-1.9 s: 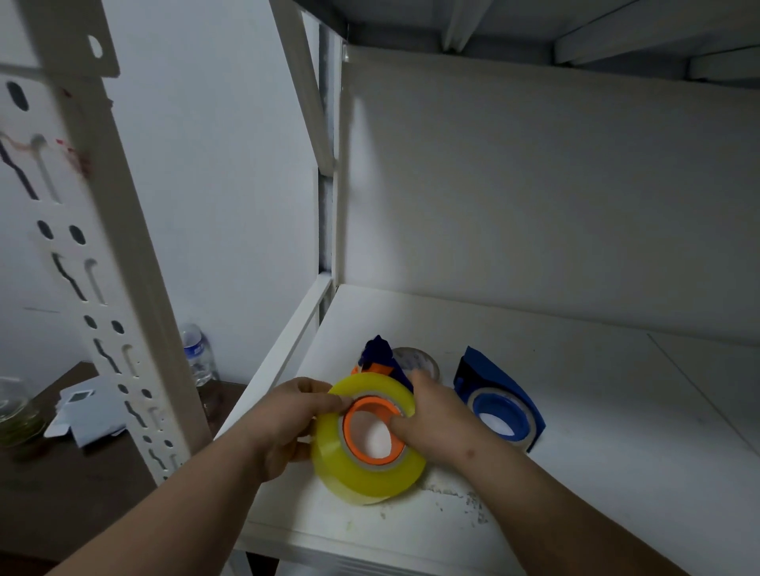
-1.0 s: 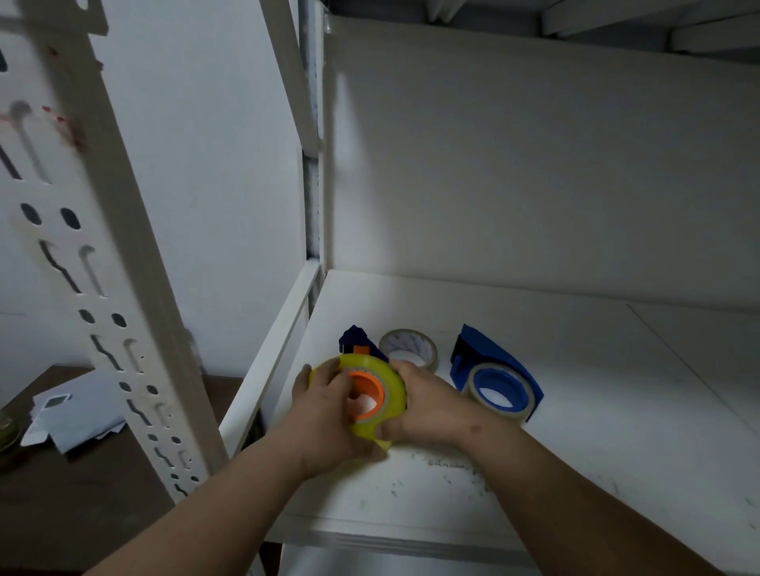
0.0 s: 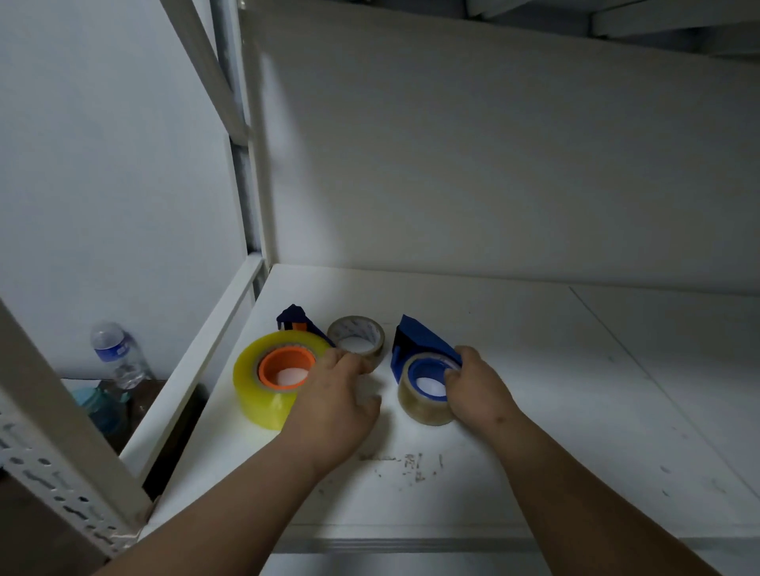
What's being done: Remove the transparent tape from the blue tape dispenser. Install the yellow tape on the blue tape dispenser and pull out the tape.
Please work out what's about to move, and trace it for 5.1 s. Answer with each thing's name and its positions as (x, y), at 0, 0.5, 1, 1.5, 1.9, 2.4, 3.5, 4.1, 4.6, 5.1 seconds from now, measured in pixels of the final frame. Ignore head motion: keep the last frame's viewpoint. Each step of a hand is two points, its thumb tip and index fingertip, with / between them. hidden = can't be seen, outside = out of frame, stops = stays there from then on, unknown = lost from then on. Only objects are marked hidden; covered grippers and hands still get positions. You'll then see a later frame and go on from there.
blue tape dispenser: (425, 359) (431, 355) (457, 364) (429, 345) (395, 347) (376, 375) (378, 314) (417, 332) (563, 379) outside
thin transparent tape roll: (429, 387) (431, 389) (439, 400) (403, 388) (378, 406) (393, 408) (433, 348) (442, 344) (449, 340) (449, 340)
left hand: (373, 395)/(373, 366) (439, 367)/(427, 375) (441, 386)/(444, 397) (398, 366)/(391, 372) (362, 383)/(366, 369) (379, 374)/(387, 364) (368, 336)/(359, 329) (410, 347)/(383, 313) (576, 377)/(558, 362) outside
right hand: (452, 369)/(450, 353) (467, 367)/(460, 361) (478, 374)/(466, 361) (455, 349)/(443, 346) (424, 354)/(423, 347) (445, 357)/(451, 343) (455, 345)/(458, 355) (453, 323)/(438, 319) (601, 375)/(572, 376) outside

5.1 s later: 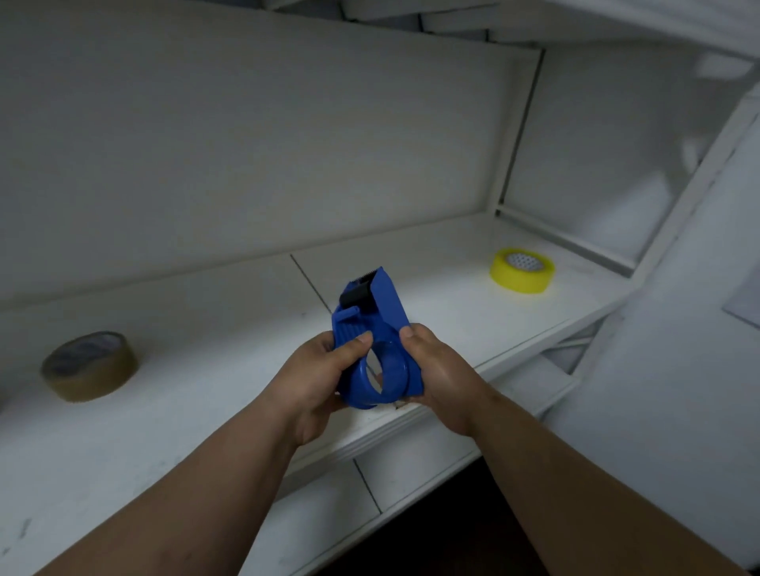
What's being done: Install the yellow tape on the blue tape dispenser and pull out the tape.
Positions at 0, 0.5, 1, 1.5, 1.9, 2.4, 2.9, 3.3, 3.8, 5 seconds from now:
blue tape dispenser: (374, 341) (442, 288) (464, 268) (451, 270) (416, 264) (377, 246) (365, 242) (338, 254) (193, 291) (68, 366)
yellow tape roll with patterned white core: (521, 270) (521, 270) (525, 261) (521, 266) (485, 233) (418, 252) (410, 271) (395, 286) (261, 338) (162, 340)
left hand: (370, 333)/(372, 340) (441, 286)/(438, 287) (452, 263)/(459, 263) (441, 268)/(445, 264) (410, 261)/(391, 249) (411, 239)/(402, 254) (405, 259)/(401, 262) (390, 281)/(379, 278) (242, 344)/(248, 327) (47, 356)/(14, 353)
right hand: (402, 329)/(384, 337) (472, 288)/(459, 291) (520, 284)/(517, 268) (512, 281)/(511, 267) (484, 269)/(480, 252) (442, 274)/(422, 271) (434, 247)/(430, 238) (408, 270)/(388, 255) (292, 328)/(267, 293) (145, 321)/(133, 319)

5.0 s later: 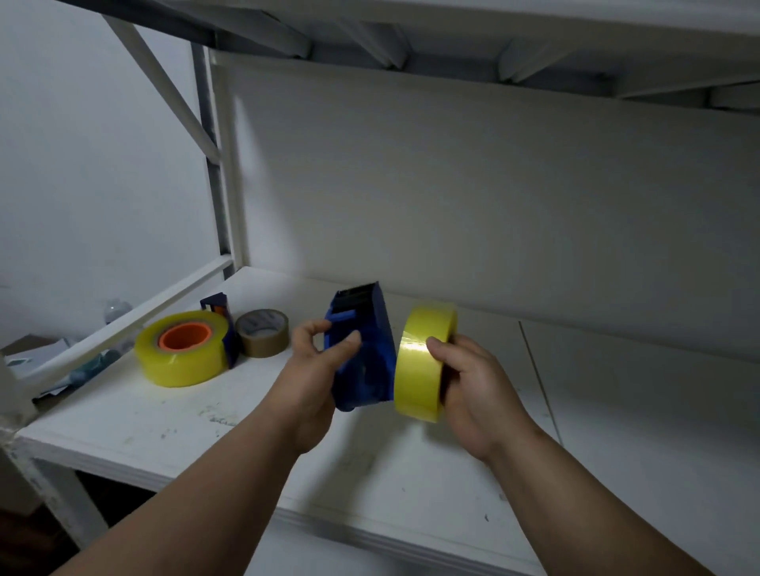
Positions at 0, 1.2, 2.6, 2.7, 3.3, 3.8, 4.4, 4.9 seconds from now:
blue tape dispenser: (361, 347) (256, 337) (247, 320) (245, 316) (251, 310) (249, 282) (221, 265) (274, 287)
yellow tape roll with patterned white core: (425, 361) (318, 357) (263, 343) (255, 341) (252, 335) (264, 330) (240, 322) (257, 359)
left hand: (357, 334)/(339, 322) (249, 331)/(250, 336) (241, 316)/(246, 320) (239, 313)/(245, 316) (247, 310)/(259, 315) (249, 303)/(276, 321) (211, 306)/(268, 305) (186, 313)/(243, 322)
right hand: (423, 342)/(412, 333) (305, 339)/(328, 320) (247, 355)/(259, 340) (241, 355)/(252, 343) (238, 343)/(257, 331) (228, 357)/(249, 331) (264, 318)/(272, 311) (320, 305)/(303, 320)

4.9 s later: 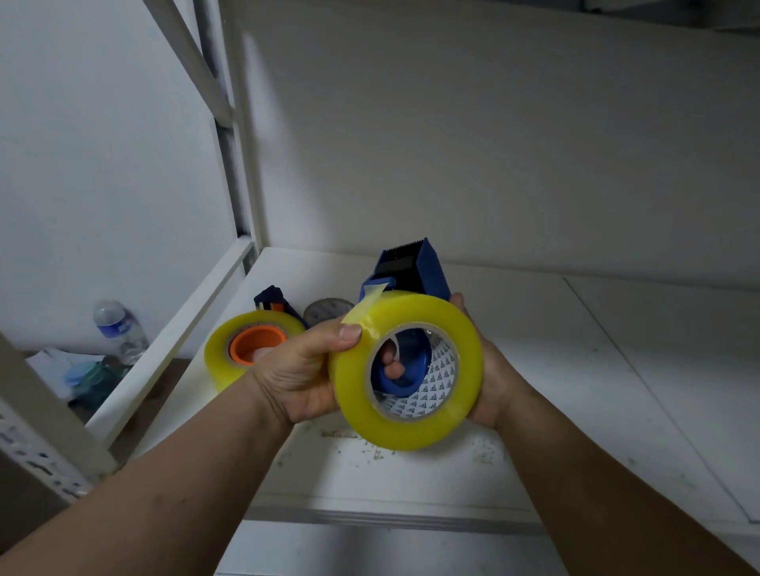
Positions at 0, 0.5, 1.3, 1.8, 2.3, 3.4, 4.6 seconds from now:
blue tape dispenser: (407, 285) (420, 306) (363, 288) (376, 292) (363, 301) (356, 321) (350, 318)
yellow tape roll with patterned white core: (406, 371) (400, 395) (385, 356) (373, 359) (378, 366) (369, 383) (365, 382)
left hand: (374, 342)/(407, 336) (371, 345)/(407, 346) (402, 338)/(387, 307) (395, 344)/(394, 322) (385, 335)/(383, 329) (385, 368)/(375, 343) (372, 341)/(359, 329)
right hand: (446, 297)/(404, 311) (463, 303)/(427, 320) (376, 395)/(403, 342) (366, 394)/(377, 350) (373, 374)/(381, 359) (383, 318)/(385, 317) (379, 312)/(389, 323)

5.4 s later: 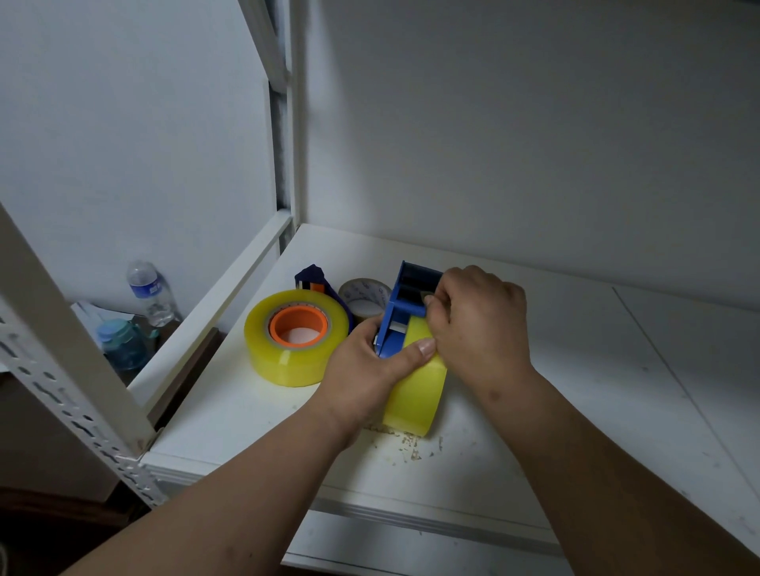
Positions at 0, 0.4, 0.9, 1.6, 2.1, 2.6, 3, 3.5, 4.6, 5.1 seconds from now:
blue tape dispenser: (406, 308) (408, 308) (408, 309) (419, 307) (422, 304) (431, 308) (434, 315) (431, 314) (435, 319) (444, 324)
yellow tape roll with patterned white core: (414, 375) (418, 375) (416, 376) (416, 371) (410, 366) (409, 370) (412, 374) (407, 376) (409, 392) (415, 395)
left hand: (428, 343)/(413, 330) (430, 339)/(408, 321) (434, 339)/(411, 317) (447, 328)/(433, 345) (431, 317)/(432, 334) (424, 354)/(428, 339) (423, 327)/(425, 336) (426, 337)/(412, 351) (424, 342)/(413, 357) (432, 342)/(404, 370)
right hand: (436, 296)/(447, 307) (438, 296)/(440, 290) (438, 295)/(449, 305) (447, 276)/(455, 290) (453, 252)/(460, 268) (450, 238)/(460, 257) (466, 214)/(480, 235) (471, 204)/(481, 225) (480, 218)/(484, 213) (512, 206)/(507, 209)

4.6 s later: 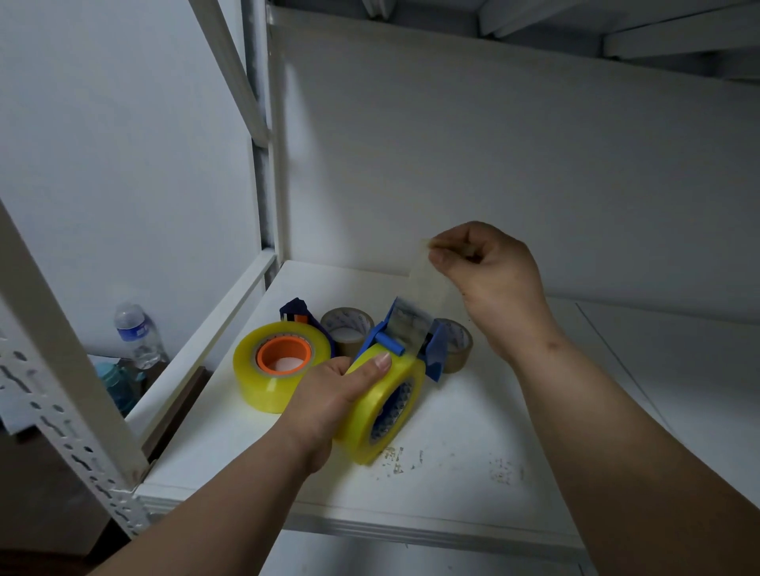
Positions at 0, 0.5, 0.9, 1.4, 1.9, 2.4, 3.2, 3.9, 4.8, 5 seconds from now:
blue tape dispenser: (404, 338) (411, 342) (418, 345) (426, 339) (427, 339) (420, 327) (415, 325) (407, 323) (380, 322) (385, 333)
yellow tape roll with patterned white core: (382, 404) (388, 406) (394, 409) (398, 408) (398, 405) (395, 395) (406, 398) (394, 397) (364, 386) (369, 396)
left hand: (393, 358)/(388, 374) (398, 357)/(380, 387) (401, 364)/(395, 386) (396, 364)/(398, 377) (398, 364)/(399, 373) (383, 342)/(400, 350) (395, 326)/(409, 335) (381, 335)/(396, 337) (335, 314)/(368, 340) (345, 326)/(376, 354)
right hand: (432, 249)/(433, 246) (458, 239)/(454, 241) (475, 246)/(473, 252) (456, 300)/(460, 306) (450, 315)/(454, 311) (451, 287)/(419, 297) (447, 297)/(409, 320) (442, 314)/(413, 319) (375, 383)/(398, 360) (388, 393)/(406, 377)

